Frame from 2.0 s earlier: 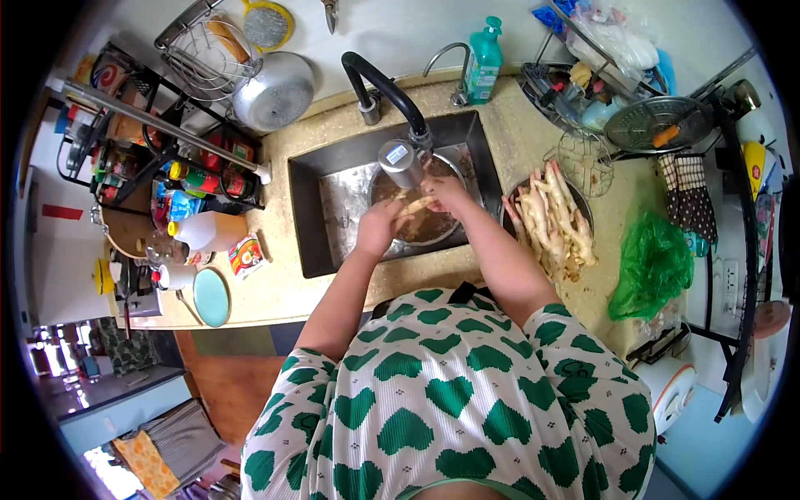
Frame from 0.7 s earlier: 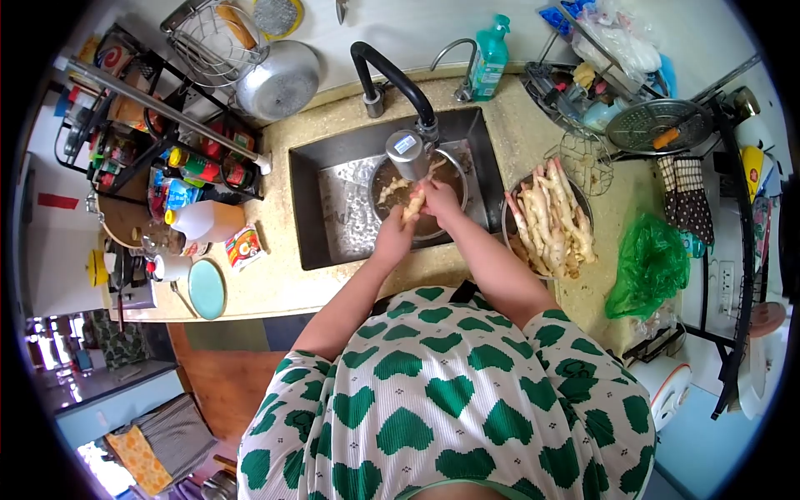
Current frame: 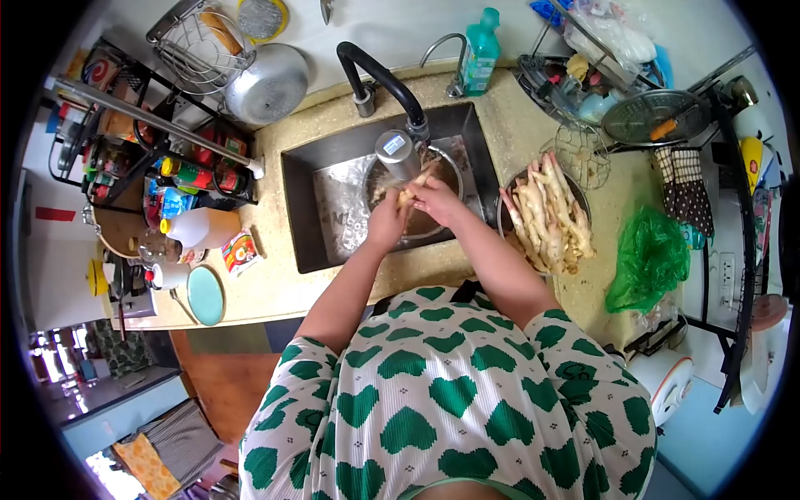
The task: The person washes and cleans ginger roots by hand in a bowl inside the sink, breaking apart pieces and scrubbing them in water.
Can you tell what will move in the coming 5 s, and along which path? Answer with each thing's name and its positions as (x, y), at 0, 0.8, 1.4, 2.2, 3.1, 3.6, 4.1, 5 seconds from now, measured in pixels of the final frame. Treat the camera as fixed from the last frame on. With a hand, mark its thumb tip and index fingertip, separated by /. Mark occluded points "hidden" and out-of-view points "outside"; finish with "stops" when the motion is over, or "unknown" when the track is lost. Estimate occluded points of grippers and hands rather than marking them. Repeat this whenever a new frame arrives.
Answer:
pale ginger root with pink tip: (410, 194) (415, 189) (427, 178) (424, 187) (431, 181) (434, 183) (428, 200) (427, 181)
left hand: (410, 203)/(401, 197) (404, 192)/(413, 208) (423, 183)/(415, 186) (420, 197)/(417, 193) (426, 185)/(420, 187) (408, 180)/(418, 177) (410, 170)/(425, 177) (419, 187)/(423, 186)
right hand: (412, 182)/(409, 182) (419, 167)/(420, 169) (431, 170)/(427, 175) (430, 163)/(425, 180) (433, 167)/(430, 172) (432, 190)/(428, 183) (431, 215)/(427, 205) (427, 178)/(431, 178)

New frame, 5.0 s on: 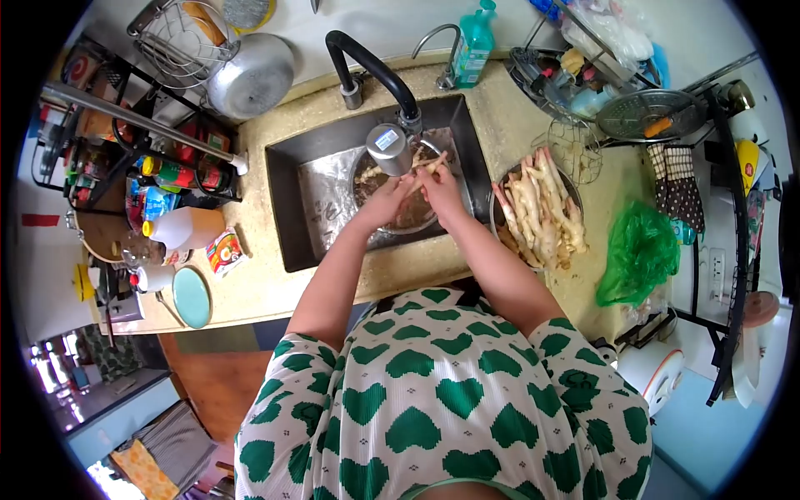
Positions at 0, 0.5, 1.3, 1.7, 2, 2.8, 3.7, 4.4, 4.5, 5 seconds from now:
pale ginger root with pink tip: (418, 176) (408, 181) (398, 193) (386, 190) (404, 185) (418, 203) (421, 190) (405, 192) (410, 191) (416, 198)
left hand: (410, 182)/(414, 181) (403, 189)/(408, 185) (375, 194)/(379, 208) (366, 184)/(362, 183) (388, 175)/(388, 167) (402, 173)/(409, 181) (403, 172)/(409, 175) (381, 173)/(390, 167) (388, 174)/(397, 170) (407, 175)/(415, 177)
right hand: (418, 173)/(422, 173) (408, 171)/(399, 181) (411, 167)/(398, 175) (410, 193)/(402, 191) (417, 189)/(412, 195) (427, 203)/(425, 211) (427, 203)/(435, 201) (415, 193)/(418, 190) (416, 198)/(424, 194) (420, 195)/(417, 211)

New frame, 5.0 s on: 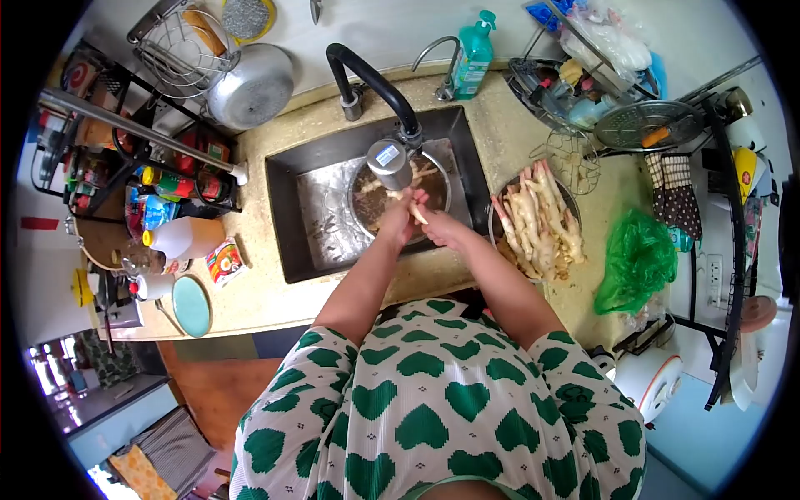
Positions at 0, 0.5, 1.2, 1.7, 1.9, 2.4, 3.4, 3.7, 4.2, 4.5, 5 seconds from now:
pale ginger root with pink tip: (415, 210) (393, 201) (386, 208) (389, 206) (395, 209) (537, 192) hidden hidden hidden hidden hidden
long knobby ginger root with pink tip: hidden hidden hidden hidden hidden hidden hidden hidden (416, 221) (411, 197) (408, 217)
left hand: (407, 187)/(414, 189) (378, 203)/(375, 205) (379, 220)/(381, 216) (373, 208)/(386, 222) (379, 212)/(391, 230) (415, 219)/(423, 222) (376, 222)/(379, 220) (375, 217)/(373, 209) (414, 238)/(410, 230) (412, 220)/(411, 217) (407, 247)/(403, 242)
right hand: (419, 207)/(416, 223) (404, 189)/(403, 192) (402, 190)/(398, 187) (401, 185)/(391, 185) (400, 200)/(398, 207) (541, 221)/(549, 200) (405, 191)/(401, 175) (415, 218)/(408, 206) (419, 224)/(417, 216) (403, 210)/(410, 195) (414, 189)/(405, 196)

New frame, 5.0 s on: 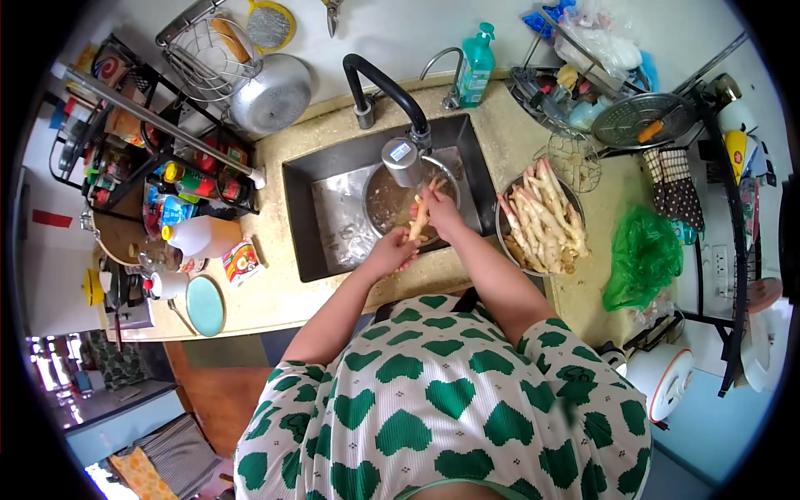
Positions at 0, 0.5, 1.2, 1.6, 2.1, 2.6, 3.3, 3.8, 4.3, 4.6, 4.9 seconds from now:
long knobby ginger root with pink tip: (420, 216) (401, 221) (405, 220) (406, 224) (394, 214) (388, 218) (393, 225) (394, 224) (395, 224) (395, 228) (402, 224)
left hand: (419, 243)/(416, 240) (398, 241)/(402, 246) (403, 243)/(404, 245) (400, 244)/(406, 247) (382, 228)/(378, 216) (382, 236)/(380, 229) (397, 248)/(394, 247) (397, 249)/(392, 249) (398, 250)/(392, 251) (395, 247)/(383, 244) (399, 243)/(383, 236)

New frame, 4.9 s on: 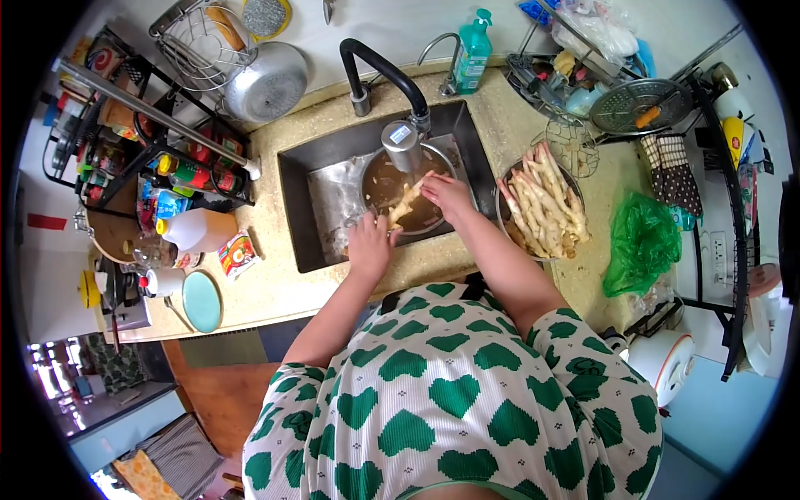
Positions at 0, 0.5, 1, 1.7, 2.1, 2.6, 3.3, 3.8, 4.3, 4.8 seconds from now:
long knobby ginger root with pink tip: (401, 210) (399, 208) (389, 212) (384, 218) (402, 203) (391, 220) (383, 212) (386, 216) (387, 216) (395, 212)
left hand: (399, 229)/(382, 223) (390, 230)/(380, 223) (369, 229)/(364, 217) (376, 240)/(369, 224) (398, 223)/(387, 216) (381, 233)/(387, 242) (372, 233)/(368, 222) (376, 222)/(391, 236) (378, 225)/(392, 238) (387, 210)/(401, 225)
right hand: (426, 177)/(425, 177) (428, 173)/(425, 178) (431, 192)/(425, 195) (428, 186)/(419, 185) (419, 181)/(421, 183) (426, 190)/(424, 186) (425, 186)/(423, 184) (419, 174)/(413, 177) (415, 176)/(417, 175) (419, 181)/(420, 181)

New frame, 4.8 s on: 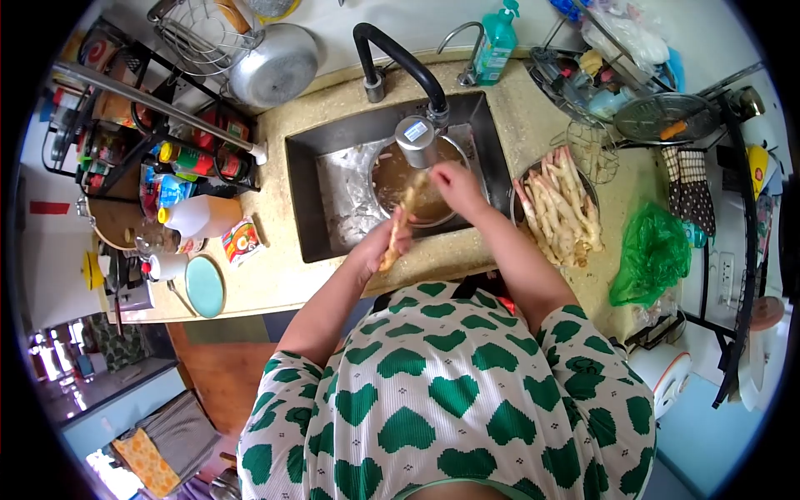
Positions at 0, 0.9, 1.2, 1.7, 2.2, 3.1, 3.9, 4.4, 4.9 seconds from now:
long knobby ginger root with pink tip: (405, 209) (434, 199) (427, 198) (423, 195) (421, 191) (426, 195) (421, 192) stops
left hand: (398, 207)/(411, 223) (436, 205)/(436, 207) (425, 207)/(426, 215) (423, 208)/(417, 211) (418, 205)/(407, 202) (422, 211)/(416, 211) (419, 203)/(407, 196) (412, 205)/(402, 192) (419, 207)/(408, 193)
right hand: (432, 177)/(434, 176) (430, 166)/(428, 169) (426, 174)/(422, 173) (420, 171)/(418, 173) (428, 175)/(434, 159) (437, 177)/(433, 174) (435, 178)/(436, 176) (430, 177)/(431, 172) (435, 176)/(435, 166)

